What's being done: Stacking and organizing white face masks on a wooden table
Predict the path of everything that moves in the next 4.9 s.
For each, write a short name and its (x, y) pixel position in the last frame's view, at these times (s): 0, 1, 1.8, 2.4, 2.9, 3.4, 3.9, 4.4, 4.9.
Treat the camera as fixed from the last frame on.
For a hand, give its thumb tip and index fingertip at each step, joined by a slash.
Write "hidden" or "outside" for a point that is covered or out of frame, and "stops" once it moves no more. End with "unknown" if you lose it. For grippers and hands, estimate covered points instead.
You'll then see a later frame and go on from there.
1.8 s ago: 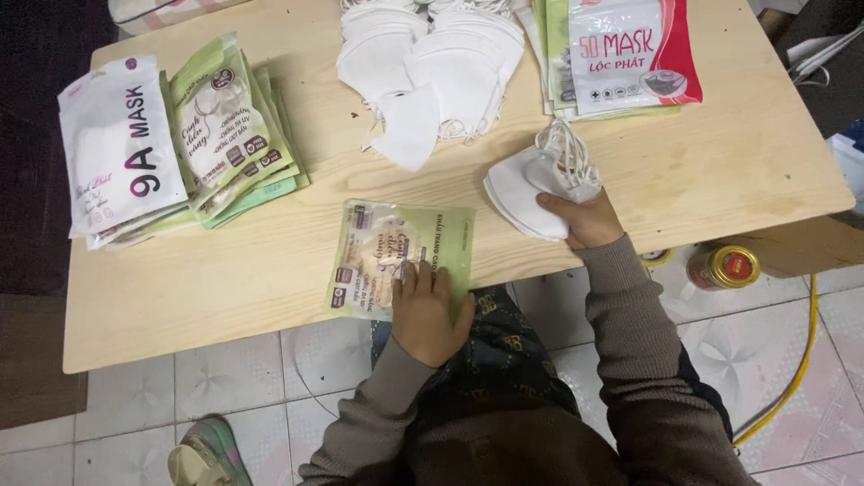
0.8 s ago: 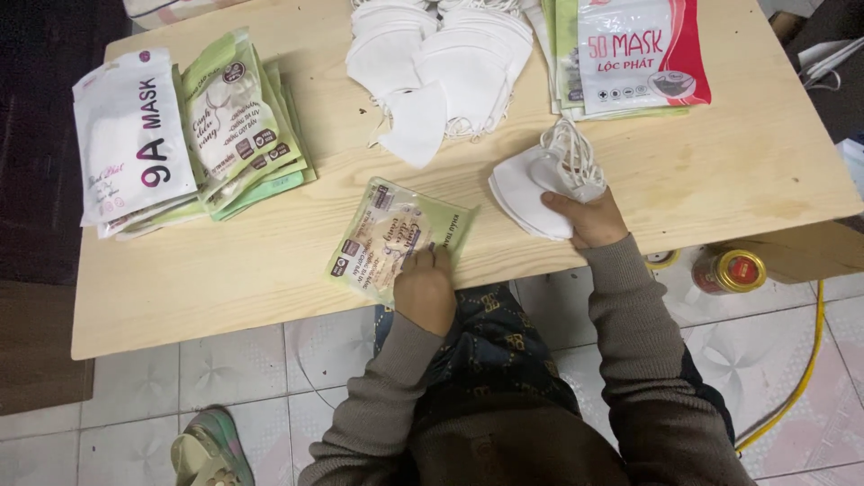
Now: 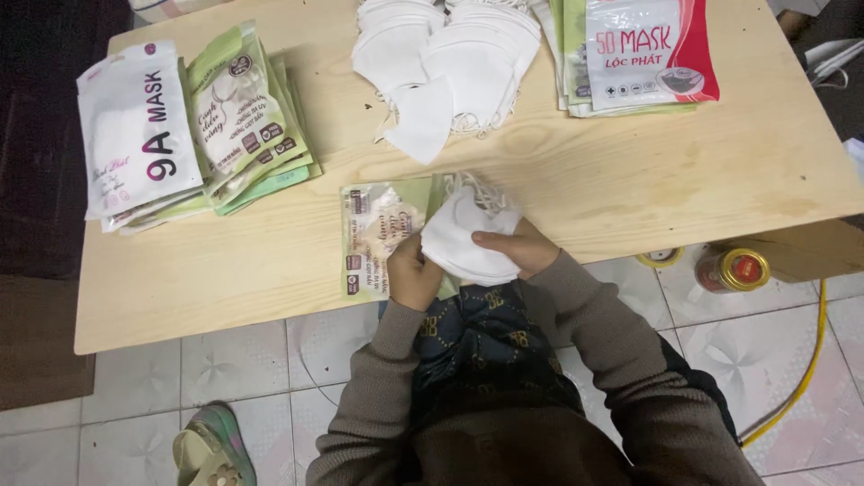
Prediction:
green mask pouch: (393, 238) (367, 240) (409, 244) (416, 247) (418, 247) (423, 240) (425, 219) outside (229, 34)
bundle of white masks: (471, 236) (428, 249) (398, 249) (401, 245) (404, 242) (421, 244) (440, 245) (413, 10) hidden
white face mask: (420, 121) (420, 121) (420, 121) (420, 121) (420, 121) (420, 121) (420, 121) (425, 113) (429, 106)
left hand: (439, 244)/(437, 242) (431, 241)/(433, 216) (469, 259)/(472, 231) (468, 298)/(461, 255) (456, 280)/(464, 257) (411, 289)/(424, 267) (375, 219)/(387, 205) (350, 193)/(344, 177) (399, 194)/(390, 173)
right hand: (467, 236)/(463, 209) (430, 241)/(427, 240) (446, 237)/(438, 219) (490, 212)/(473, 195) (464, 227)/(453, 212) (492, 245)/(501, 176) (466, 271)/(457, 243) (422, 14)/(436, 2) outside

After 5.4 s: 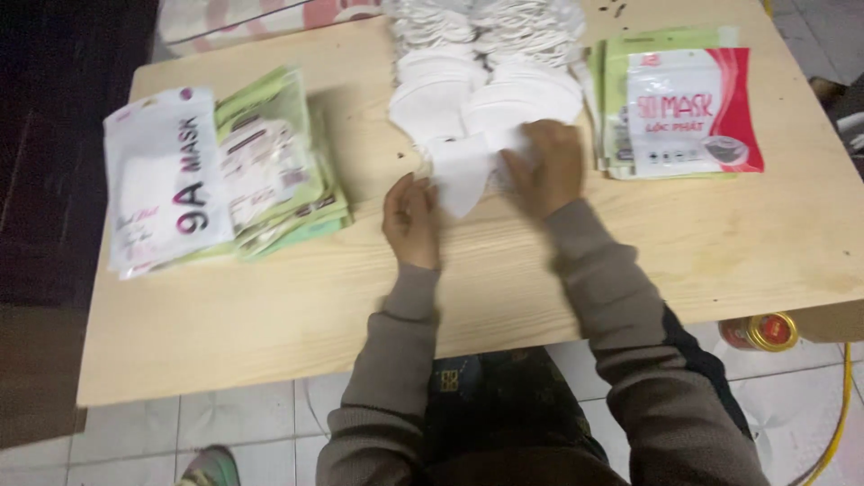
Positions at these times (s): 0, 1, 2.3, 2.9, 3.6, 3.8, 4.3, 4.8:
white face mask: (462, 169) (478, 236) (449, 173) (462, 214) (455, 195) (468, 216) (460, 223) (456, 216)
left hand: (414, 194)/(406, 177) (451, 206)/(457, 195) (464, 210)/(467, 187) (433, 200)/(437, 187) (456, 212)/(464, 190) (476, 220)/(457, 190) (431, 194)/(432, 181) (428, 199)/(435, 185)
right hand: (503, 151)/(520, 128) (465, 203)/(459, 193) (453, 177)/(454, 151) (469, 198)/(456, 180) (460, 162)/(457, 180) (467, 178)/(461, 176) (462, 204)/(455, 186) (497, 146)/(516, 96)

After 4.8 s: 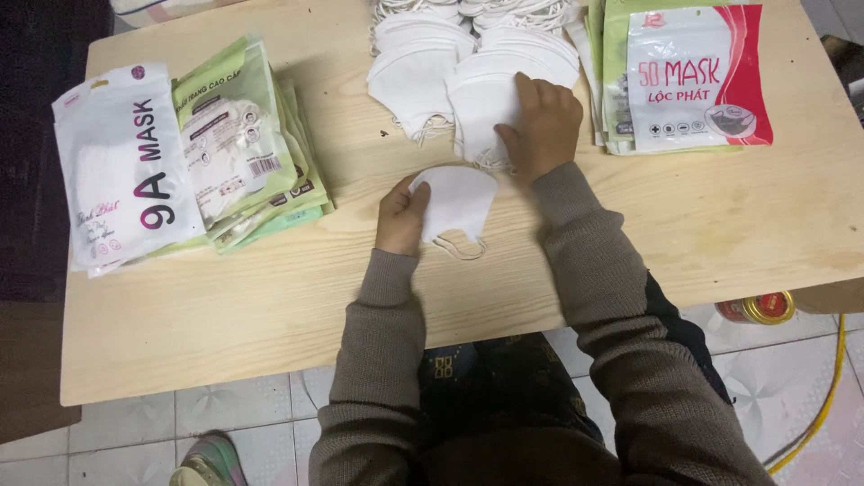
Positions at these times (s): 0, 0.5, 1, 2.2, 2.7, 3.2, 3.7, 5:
white face mask: (491, 119) (480, 133) (450, 184) hidden hidden hidden hidden hidden
white face mask: hidden hidden (496, 102) (475, 158) (451, 187) hidden hidden hidden
white face mask: hidden hidden hidden hidden (496, 105) (488, 112) (500, 115) (451, 195)
left hand: (426, 184)/(433, 170) (407, 176)/(419, 171) (402, 169)/(414, 162) (407, 173)/(414, 162) (409, 171)/(415, 159) (410, 176)/(420, 167) stops
right hand: (498, 130)/(518, 76) (503, 115)/(511, 111) (466, 162)/(467, 150) (496, 130)/(500, 123) (463, 158)/(466, 149) (501, 129)/(519, 79) (532, 95)/(539, 92) (449, 187)/(448, 165)

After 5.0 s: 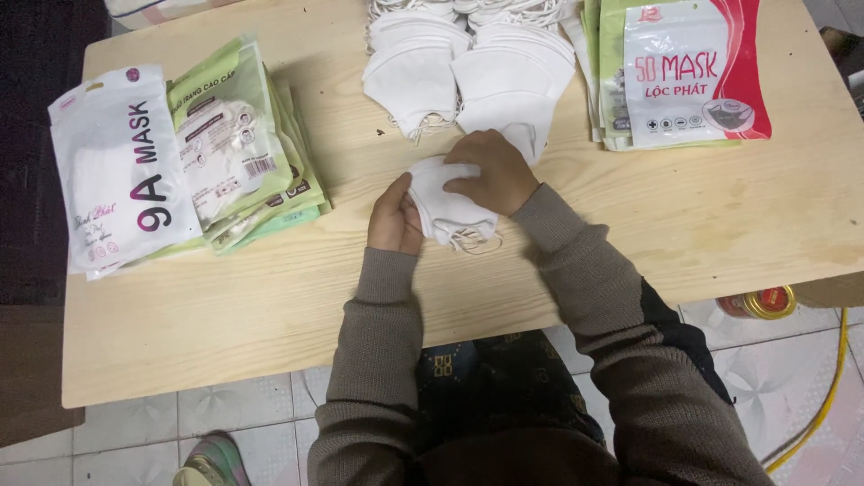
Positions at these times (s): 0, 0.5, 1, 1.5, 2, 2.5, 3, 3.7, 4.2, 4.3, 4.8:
white face mask: (518, 139) (502, 132) (486, 125) (492, 133) (462, 169) (451, 181) (455, 164) hidden hidden hidden hidden
white face mask: hidden hidden hidden hidden hidden hidden (504, 81) (493, 89) (489, 100) (506, 78) (458, 179)
left hand: (411, 171)/(420, 166) (415, 172)/(425, 160) (423, 178)/(428, 164) (419, 181)/(426, 167) (410, 173)/(413, 160) (406, 171)/(408, 159) (397, 167)/(404, 154) (418, 174)/(424, 159) (418, 179)/(395, 142) (420, 179)/(424, 160) (419, 178)/(424, 172)
right hand: (447, 185)/(446, 163) (466, 174)/(466, 157) (490, 124)/(491, 112) (522, 119)/(526, 111) (485, 137)/(482, 124) (478, 154)/(462, 135) (486, 143)/(476, 122) (516, 98)/(523, 65) (526, 90)/(527, 91) (538, 82)/(544, 87) (480, 159)/(480, 151)

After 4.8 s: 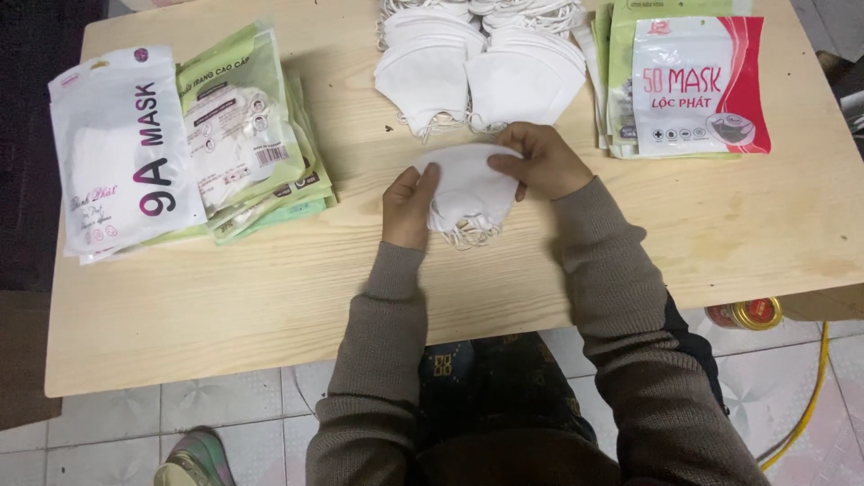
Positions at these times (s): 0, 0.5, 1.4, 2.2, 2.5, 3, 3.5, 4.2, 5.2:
stack of white masks: (467, 193) (465, 188) (470, 194) (473, 191) (473, 192) (472, 193) (481, 208) (480, 225) (475, 210)
white face mask: (517, 88) (509, 89) (474, 180) hidden hidden hidden hidden hidden hidden
pile of white masks: (524, 77) (524, 77) (524, 77) (524, 77) (524, 77) (531, 84) (524, 126) (520, 127) (528, 110)
left hand: (428, 176)/(433, 172) (426, 167)/(435, 163) (424, 163)/(437, 156) (433, 168)/(446, 169) (432, 169)/(445, 169) (432, 169)/(443, 171) (444, 178)/(454, 180) (449, 189)/(460, 183) (439, 179)/(452, 181)
right hand: (492, 161)/(493, 153) (518, 102)/(547, 50) (494, 159)/(498, 143) (551, 100)/(579, 55) (560, 91)/(572, 71) (530, 85)/(592, 30) (531, 141)/(554, 75) (498, 180)/(499, 135) (543, 131)/(547, 129)

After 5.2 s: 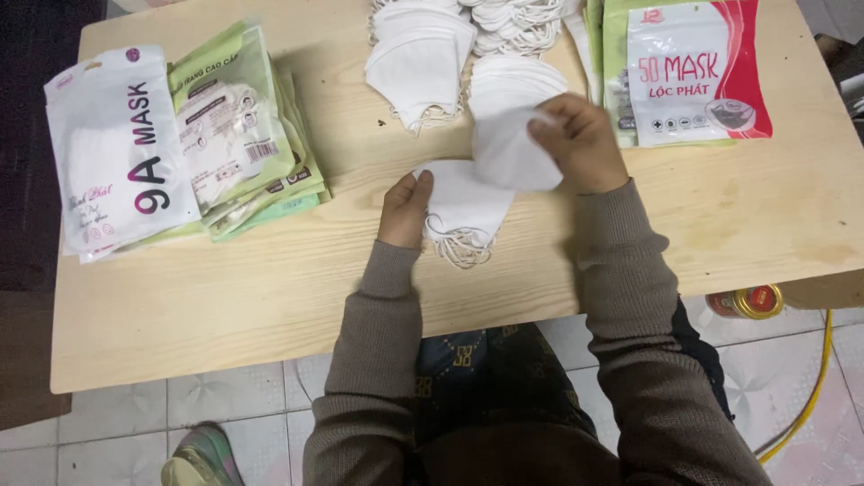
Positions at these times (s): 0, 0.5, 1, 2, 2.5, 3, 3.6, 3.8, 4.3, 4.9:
white face mask: (514, 150) (467, 188) hidden hidden hidden hidden hidden hidden hidden hidden
white face mask: hidden (505, 118) (506, 127) (467, 180) hidden hidden hidden hidden hidden hidden
white face mask: hidden hidden hidden hidden (507, 115) (507, 124) (507, 127) (523, 107) (458, 182) hidden
left hand: (428, 173)/(441, 175) (419, 169)/(435, 163) (431, 174)/(439, 167) (413, 170)/(424, 157) (422, 172)/(429, 158) (420, 173)/(427, 161) (419, 175)/(428, 163) (418, 173)/(426, 163) (412, 166)/(421, 154) (419, 173)/(425, 159)
right hand: (530, 123)/(533, 121) (476, 162)/(479, 153) (521, 122)/(535, 99) (488, 154)/(493, 141) (496, 137)/(493, 136) (511, 138)/(534, 97) (525, 116)/(536, 112) (555, 95)/(573, 92) (472, 166)/(481, 152) (523, 127)/(538, 104)

